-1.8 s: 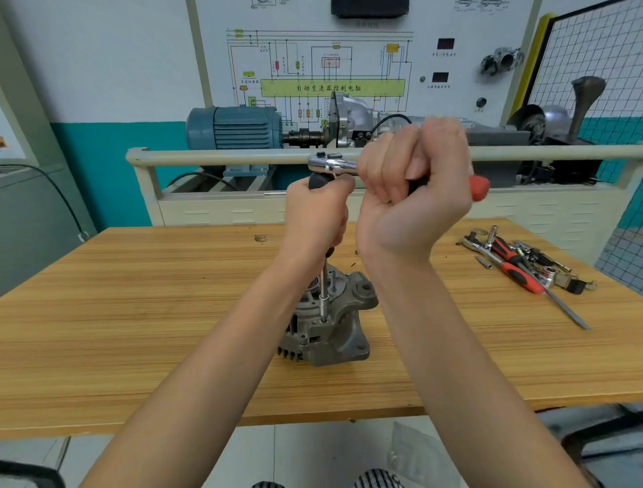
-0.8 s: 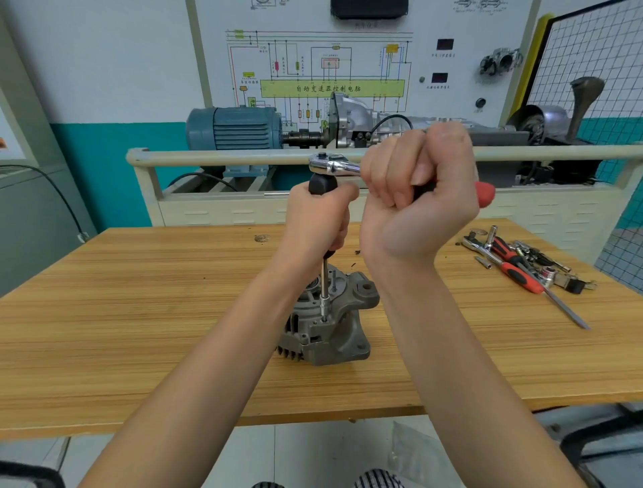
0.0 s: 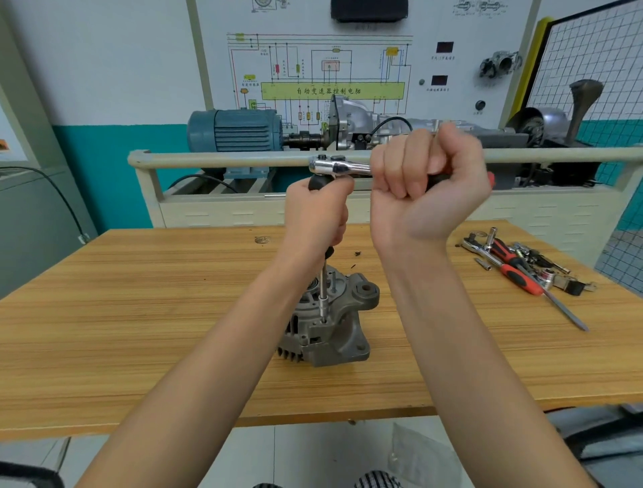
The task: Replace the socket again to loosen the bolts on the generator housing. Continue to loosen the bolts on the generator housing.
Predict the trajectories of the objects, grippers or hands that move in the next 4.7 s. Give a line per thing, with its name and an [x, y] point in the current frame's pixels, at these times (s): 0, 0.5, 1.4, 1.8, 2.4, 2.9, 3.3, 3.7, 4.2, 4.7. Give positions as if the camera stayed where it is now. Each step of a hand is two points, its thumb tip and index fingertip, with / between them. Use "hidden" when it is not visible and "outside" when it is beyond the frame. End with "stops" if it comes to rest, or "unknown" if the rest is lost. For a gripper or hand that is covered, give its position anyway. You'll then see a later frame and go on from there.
red-handled ratchet wrench with black socket extension: [325, 166] [326, 168] [304, 141] [260, 136] [242, 206] [286, 232] [287, 233] [305, 231] [308, 234] [299, 227]
long thin steel bolt: hidden hidden hidden hidden hidden [323, 313] [319, 303] [384, 242] [405, 294] [405, 299]
left hand: [347, 194]/[327, 201] [372, 202]/[335, 217] [338, 168]/[311, 180] [294, 157]/[274, 167] [271, 222]/[255, 229] [320, 255]/[282, 256] [318, 255]/[284, 257] [323, 251]/[291, 251] [317, 252]/[296, 254] [304, 246]/[291, 247]
right hand: [415, 126]/[437, 173] [388, 134]/[407, 162] [391, 82]/[414, 118] [333, 144]/[338, 108] [310, 324]/[311, 316] [321, 311]/[305, 307] [319, 288]/[305, 282] [393, 232]/[395, 220] [413, 294]/[415, 290] [410, 293]/[410, 293]

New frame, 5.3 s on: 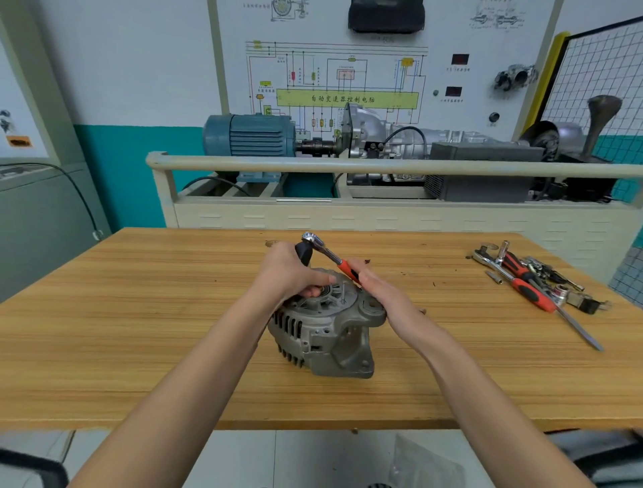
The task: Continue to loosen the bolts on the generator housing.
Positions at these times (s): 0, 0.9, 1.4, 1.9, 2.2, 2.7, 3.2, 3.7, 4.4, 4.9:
red-handled ratchet wrench with black socket extension: [312, 239] [304, 242] [298, 235] [282, 218] [265, 173] [266, 157] [269, 176] [271, 179] [286, 186] [279, 187]
grey metal generator (alternator): [325, 326] [315, 328] [304, 319] [302, 316] [298, 314] [297, 321] stops
left hand: [336, 279]/[311, 269] [329, 281]/[296, 267] [311, 263]/[280, 260] [285, 231]/[286, 242] [281, 179]/[271, 201] [294, 175]/[279, 183] [297, 193]/[280, 202] [297, 191]/[279, 210] [314, 212]/[288, 228] [309, 216]/[285, 228]
right hand: [357, 271]/[344, 254] [322, 288]/[324, 272] [310, 288]/[313, 258] [311, 276]/[321, 261] [312, 239]/[313, 223] [289, 286]/[301, 258] [299, 289]/[304, 267] [322, 199]/[321, 164] [381, 151]/[396, 184] [381, 157]/[395, 195]

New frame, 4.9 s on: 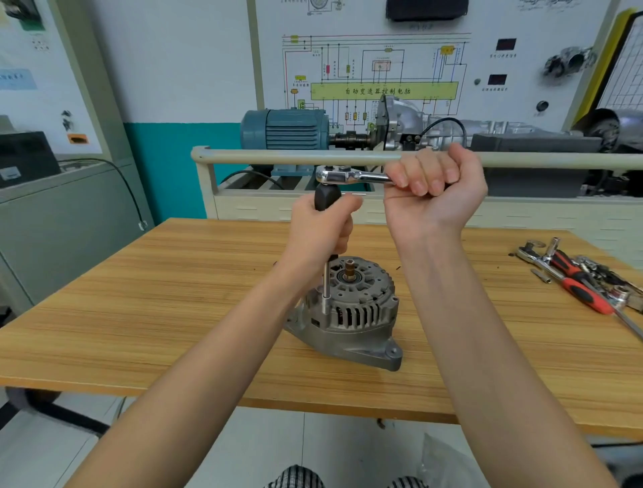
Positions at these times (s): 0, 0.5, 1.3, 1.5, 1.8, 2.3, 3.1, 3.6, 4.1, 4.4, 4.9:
red-handled ratchet wrench with black socket extension: [332, 175] [332, 172] [340, 172] [337, 173] [336, 176] [345, 173] [336, 174] [337, 173] [344, 176] [338, 172] [348, 174]
left hand: [358, 205]/[336, 216] [360, 201]/[331, 210] [377, 204]/[343, 221] [364, 201]/[338, 218] [358, 205]/[341, 219] [360, 243]/[361, 249] [363, 204]/[343, 219] [365, 193]/[337, 209] [366, 200]/[353, 205] [378, 200]/[349, 217] [377, 208]/[346, 220]
right hand: [437, 145]/[453, 183] [434, 138]/[447, 179] [427, 142]/[446, 171] [435, 137]/[451, 173] [435, 151]/[432, 204] [432, 143]/[448, 176] [440, 134]/[444, 185] [419, 140]/[439, 166] [412, 156]/[420, 189] [439, 140]/[456, 179] [445, 147]/[464, 180]

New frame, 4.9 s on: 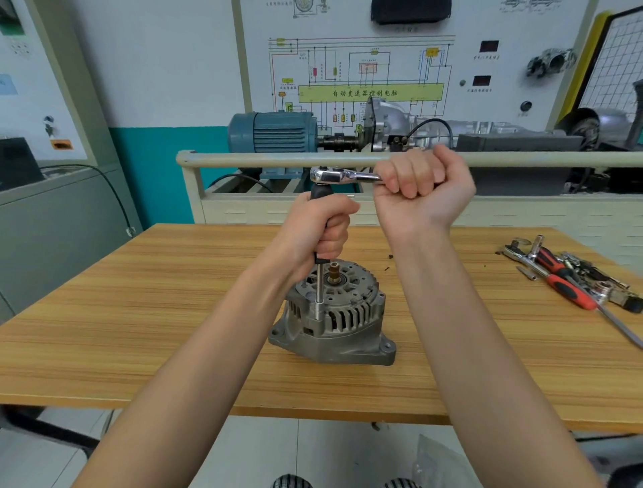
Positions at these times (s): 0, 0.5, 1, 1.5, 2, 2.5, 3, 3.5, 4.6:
red-handled ratchet wrench with black socket extension: [325, 176] [320, 177] [312, 177] [306, 180] [313, 178] stops
left hand: [357, 210]/[325, 223] [358, 209]/[334, 219] [344, 203]/[313, 211] [348, 206]/[322, 219] [348, 199]/[316, 214] [357, 208]/[333, 217] [349, 203]/[317, 219] [358, 209]/[341, 216] [359, 201]/[340, 218]
right hand: [421, 148]/[440, 181] [420, 132]/[432, 182] [411, 134]/[430, 173] [411, 134]/[420, 190] [419, 138]/[433, 183] [420, 136]/[436, 182] [416, 137]/[435, 179] [419, 136]/[438, 171] [406, 140]/[425, 168]

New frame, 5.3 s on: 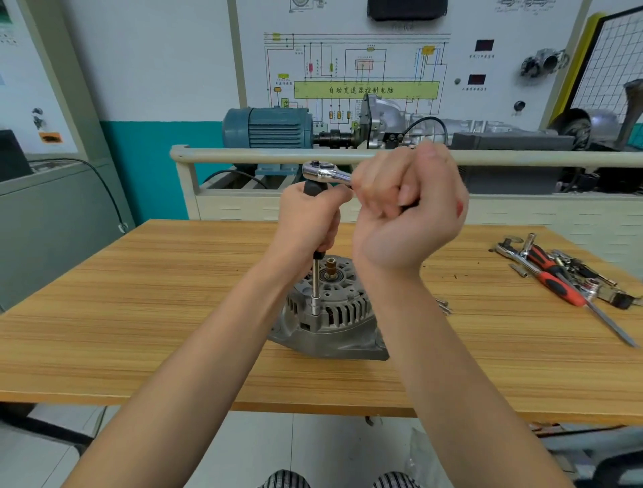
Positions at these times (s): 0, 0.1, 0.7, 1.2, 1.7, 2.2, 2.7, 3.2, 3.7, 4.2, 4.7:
left hand: [347, 199]/[327, 210] [352, 196]/[327, 211] [345, 203]/[327, 210] [361, 211]/[333, 224] [347, 205]/[330, 212] [363, 205]/[330, 219] [337, 193]/[332, 204] [347, 202]/[317, 214] stops
right hand: [399, 144]/[412, 192] [420, 127]/[431, 178] [420, 132]/[427, 179] [402, 139]/[422, 168] [415, 141]/[423, 194] [399, 135]/[419, 162] [377, 153]/[380, 216] [402, 135]/[420, 162] [391, 141]/[404, 173] [416, 139]/[431, 174] [405, 133]/[413, 168]

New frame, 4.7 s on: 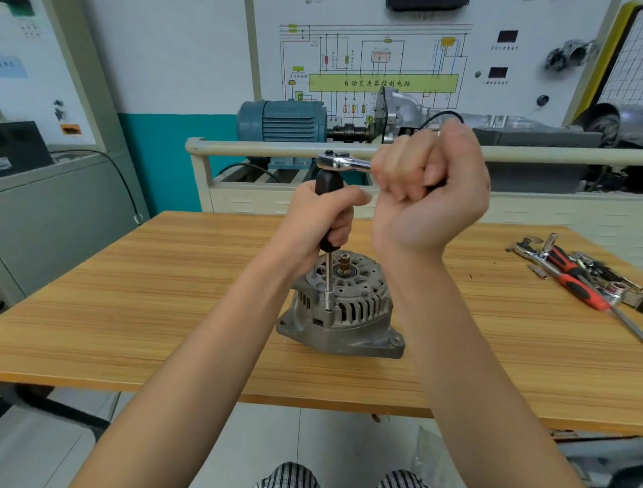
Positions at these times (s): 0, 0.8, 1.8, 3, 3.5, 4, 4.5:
left hand: [364, 202]/[338, 208] [365, 192]/[350, 201] [361, 197]/[338, 205] [378, 207]/[334, 219] [358, 201]/[339, 206] [372, 200]/[331, 215] [361, 198]/[339, 205]
right hand: [431, 125]/[441, 161] [401, 143]/[412, 166] [419, 122]/[430, 160] [433, 123]/[449, 159] [403, 144]/[423, 194] [429, 123]/[445, 155] [408, 128]/[418, 170]

